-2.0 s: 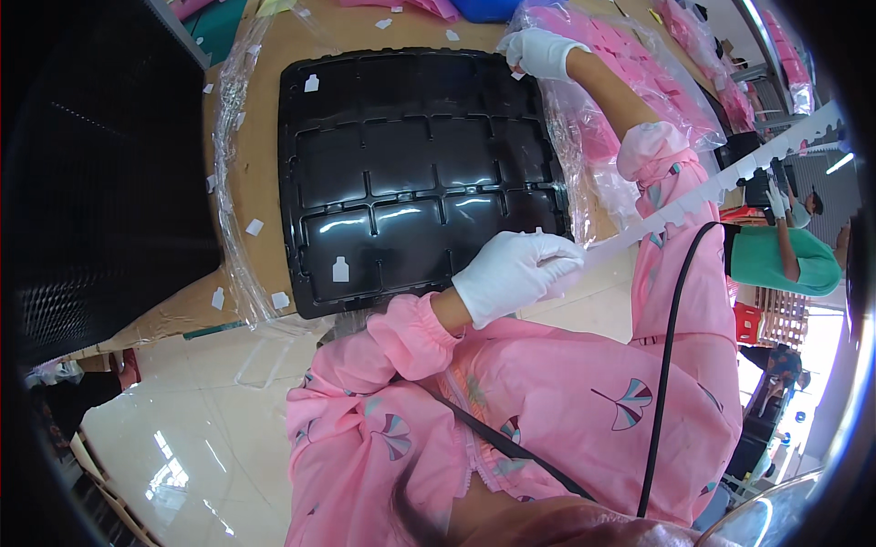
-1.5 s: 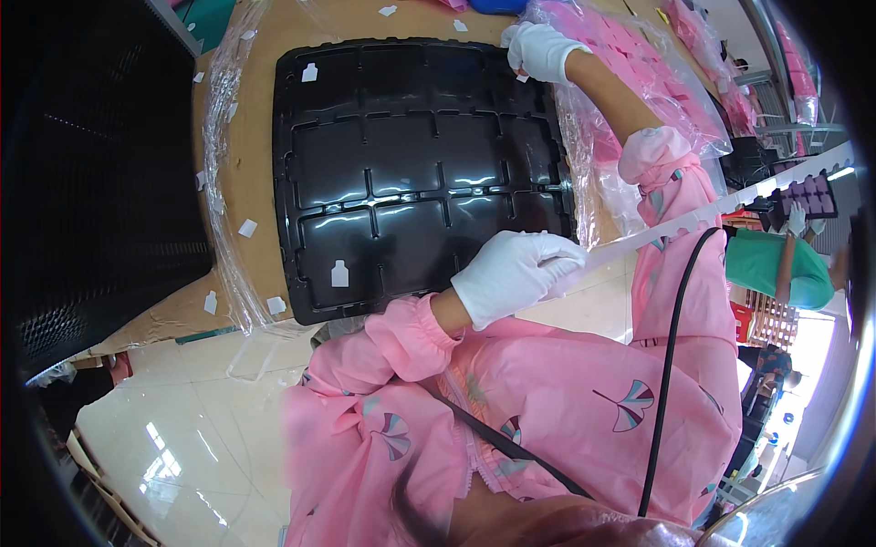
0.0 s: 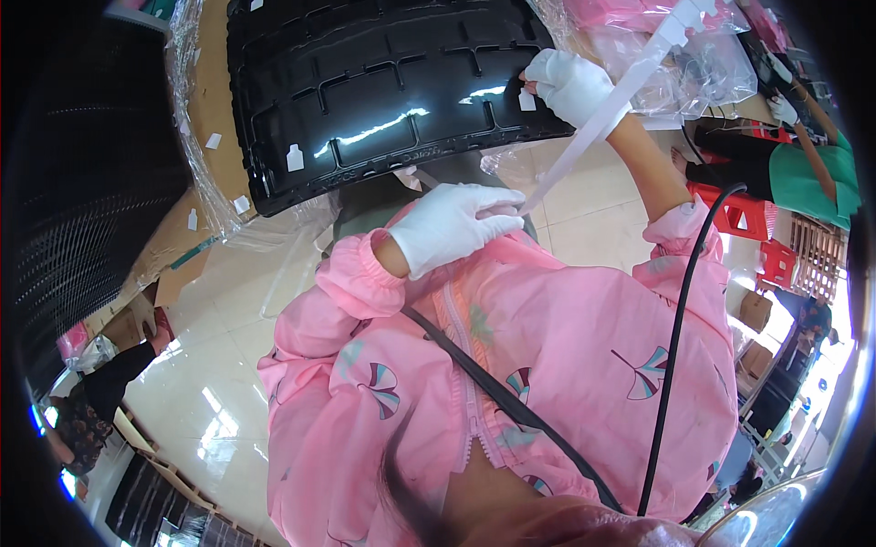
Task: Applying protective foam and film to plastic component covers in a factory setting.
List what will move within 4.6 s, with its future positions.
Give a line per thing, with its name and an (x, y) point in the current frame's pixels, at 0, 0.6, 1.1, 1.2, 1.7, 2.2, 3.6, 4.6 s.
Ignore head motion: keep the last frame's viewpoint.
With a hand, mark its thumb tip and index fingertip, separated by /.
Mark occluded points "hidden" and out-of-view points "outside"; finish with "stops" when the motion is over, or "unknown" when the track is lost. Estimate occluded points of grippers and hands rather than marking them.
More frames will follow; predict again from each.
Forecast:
long white sticker backing strip: (613, 107) (566, 72) (566, 72) (566, 72) (566, 72) (563, 60) (566, 46) (610, 80)
left hand: (513, 227)/(518, 202) (485, 216)/(490, 199) (483, 210)/(490, 192) (484, 210)/(492, 192) (482, 208)/(492, 190) (502, 188)/(507, 159) (538, 158)/(528, 117) (542, 184)/(544, 156)
right hand: (537, 83)/(528, 79) (532, 93)/(538, 89) (535, 94)/(540, 90) (535, 95)/(541, 90) (539, 98)/(548, 93) (538, 102)/(547, 98) (549, 99)/(543, 91) (546, 104)/(548, 102)

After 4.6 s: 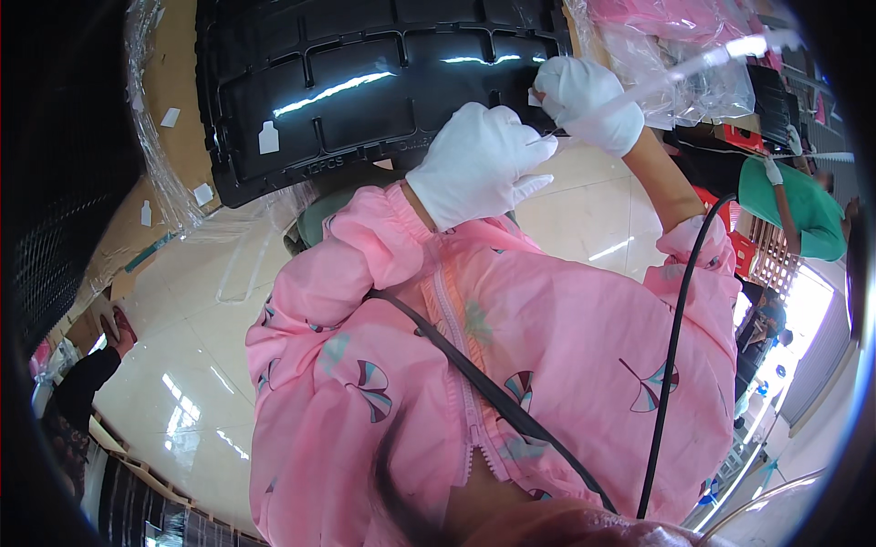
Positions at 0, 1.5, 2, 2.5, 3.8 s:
long white sticker backing strip: (643, 90) (531, 38) (457, 51) (538, 164) (535, 126)
small white tape backing tab: (268, 138) (268, 138) (268, 138) (293, 115) (292, 121)
left hand: (540, 177)/(547, 149) (343, 160)/(351, 122) (291, 198)/(311, 153) (287, 206)/(303, 166) (283, 207)/(295, 167)
right hand: (547, 92)/(549, 89) (451, 207)/(453, 204) (356, 208)/(348, 205) (302, 95)/(298, 87) (302, 111)/(307, 104)

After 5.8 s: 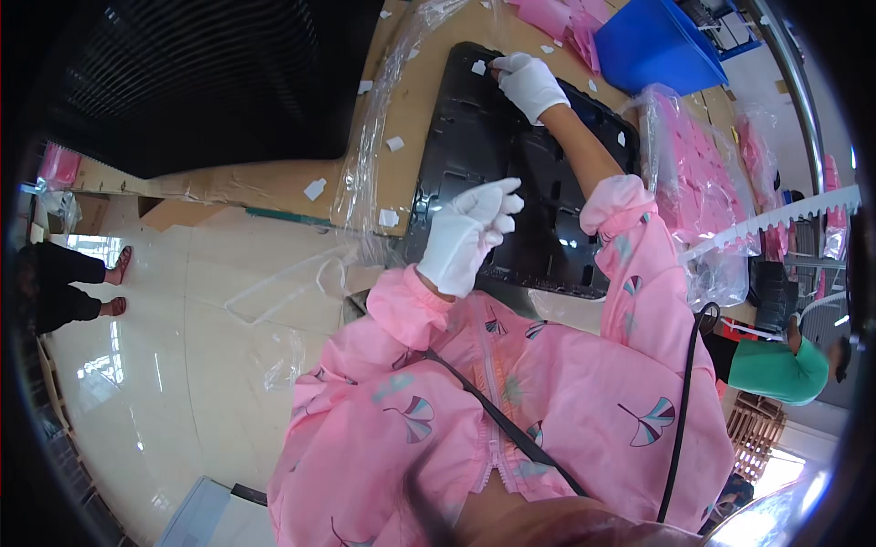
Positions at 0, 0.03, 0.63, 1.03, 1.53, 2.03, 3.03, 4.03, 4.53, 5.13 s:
small white tape backing tab: (479, 67) (479, 67) (476, 73) (476, 71) (475, 72) (475, 79) (483, 76) (490, 112) hidden hidden
left hand: (492, 192)/(508, 185) (496, 193)/(511, 187) (499, 194)/(517, 192) (499, 195)/(516, 191) (498, 194)/(516, 189) (497, 192)/(515, 187) (505, 188)/(524, 184) (478, 174)/(507, 173) (495, 182)/(510, 181) (518, 201)/(532, 206)
right hand: (496, 73)/(490, 65) (496, 70)/(491, 64) (481, 68)/(483, 65) (477, 69)/(483, 67) (481, 74)/(482, 73) (480, 77)/(487, 75) (485, 74)/(488, 72) (513, 118)/(507, 117) (499, 97)/(501, 93) (479, 65)/(492, 62)

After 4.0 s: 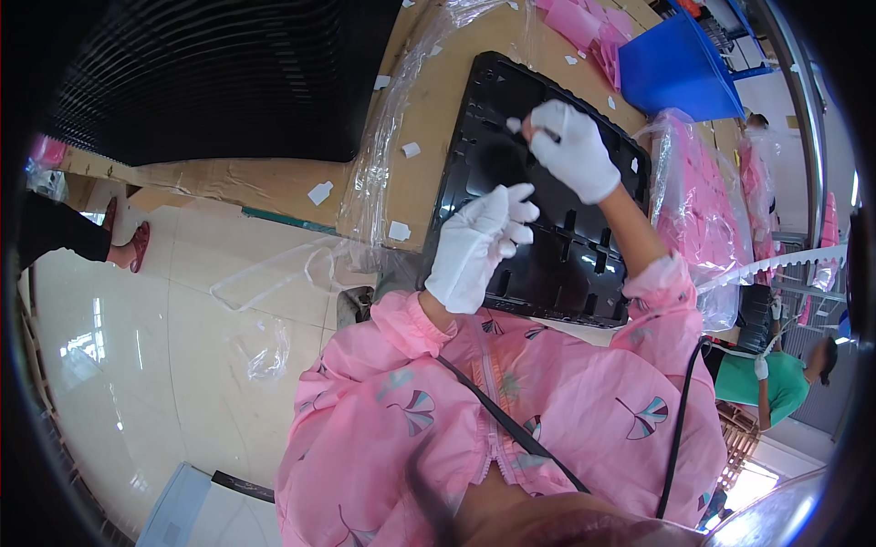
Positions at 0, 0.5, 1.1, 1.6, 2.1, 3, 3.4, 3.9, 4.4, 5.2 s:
left hand: (497, 192)/(524, 191) (512, 201)/(524, 198) (534, 223)/(544, 226) (557, 234)/(563, 231) (597, 247)/(598, 245) (590, 251)/(592, 249) (590, 251)/(592, 249) (590, 250)/(590, 249) (590, 250)/(592, 250) (603, 224)/(607, 232)
right hand: (535, 134)/(529, 131) (522, 108)/(522, 102) (499, 67)/(512, 64) (629, 117)/(626, 110) (626, 155)/(624, 149) (630, 157)/(625, 159) (621, 159)/(625, 155) (631, 159)/(627, 154) (624, 160)/(627, 160) (614, 250)/(612, 241)

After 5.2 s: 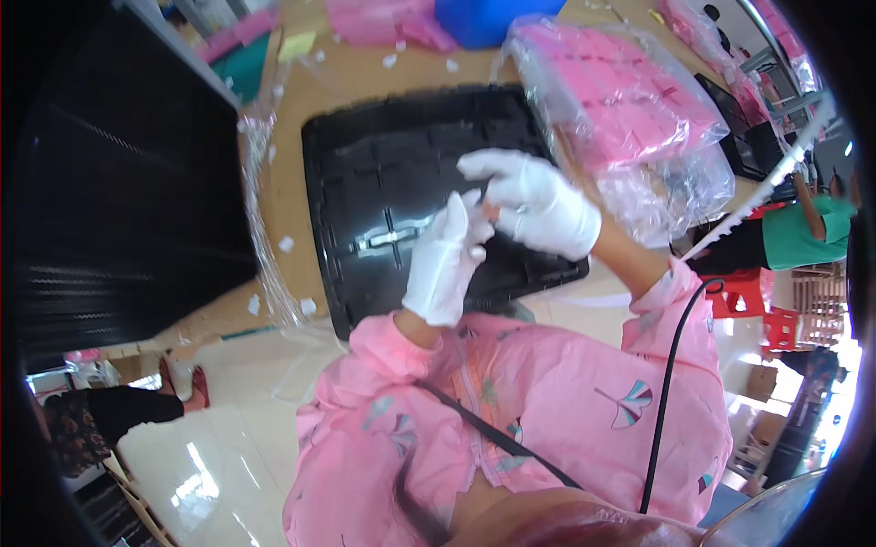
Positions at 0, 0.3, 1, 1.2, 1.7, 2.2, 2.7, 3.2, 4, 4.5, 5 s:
pink foam sheet with cross slots: hidden (653, 80) (653, 80) (623, 84) (608, 90) (616, 83) (703, 50) (572, 61) (417, 154) (422, 175) (432, 206)
left hand: (457, 199)/(485, 198) (492, 97)/(503, 97) outside outside outside (493, 15)/(495, 18) (582, 33)/(562, 34) (480, 49)/(467, 35) (313, 179)/(308, 165) (317, 220)/(313, 202) (330, 269)/(320, 248)
right hand: (498, 212)/(487, 206) (533, 138)/(513, 115) (614, 52)/(615, 44) (601, 80)/(603, 77) (603, 85)/(599, 83) (629, 64)/(632, 66) (676, 12)/(674, 11) outside/(548, 2) (536, 172)/(518, 140) (542, 189)/(537, 184) (552, 239)/(547, 234)

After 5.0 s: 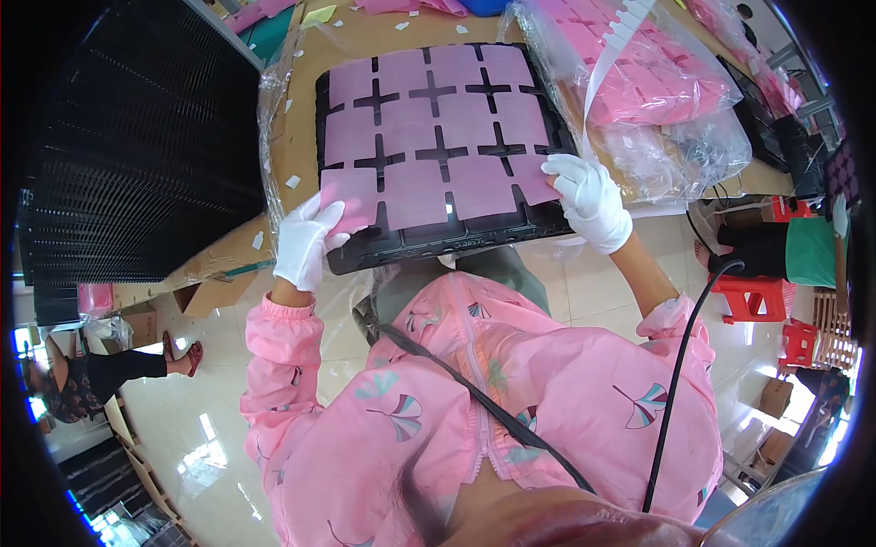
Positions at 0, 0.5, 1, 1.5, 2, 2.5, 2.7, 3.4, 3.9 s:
pink foam sheet with cross slots: (435, 130) (442, 133) (442, 137) (444, 139) (447, 138) (453, 143) (450, 142) stops
left hand: (339, 203)/(333, 188) (348, 204)/(337, 189) (350, 212)/(345, 195) (332, 212)/(319, 201) (383, 139)/(363, 108) (396, 108)/(367, 80) (399, 104)/(366, 76) (403, 107)/(362, 90) (394, 127)/(351, 102)
right hand: (560, 186)/(554, 179) (569, 188)/(561, 182) (568, 191)/(560, 187) (572, 211)/(570, 184) (491, 102)/(501, 89) (479, 83)/(495, 65) (477, 82)/(495, 62) (481, 91)/(506, 78) (492, 101)/(518, 92)

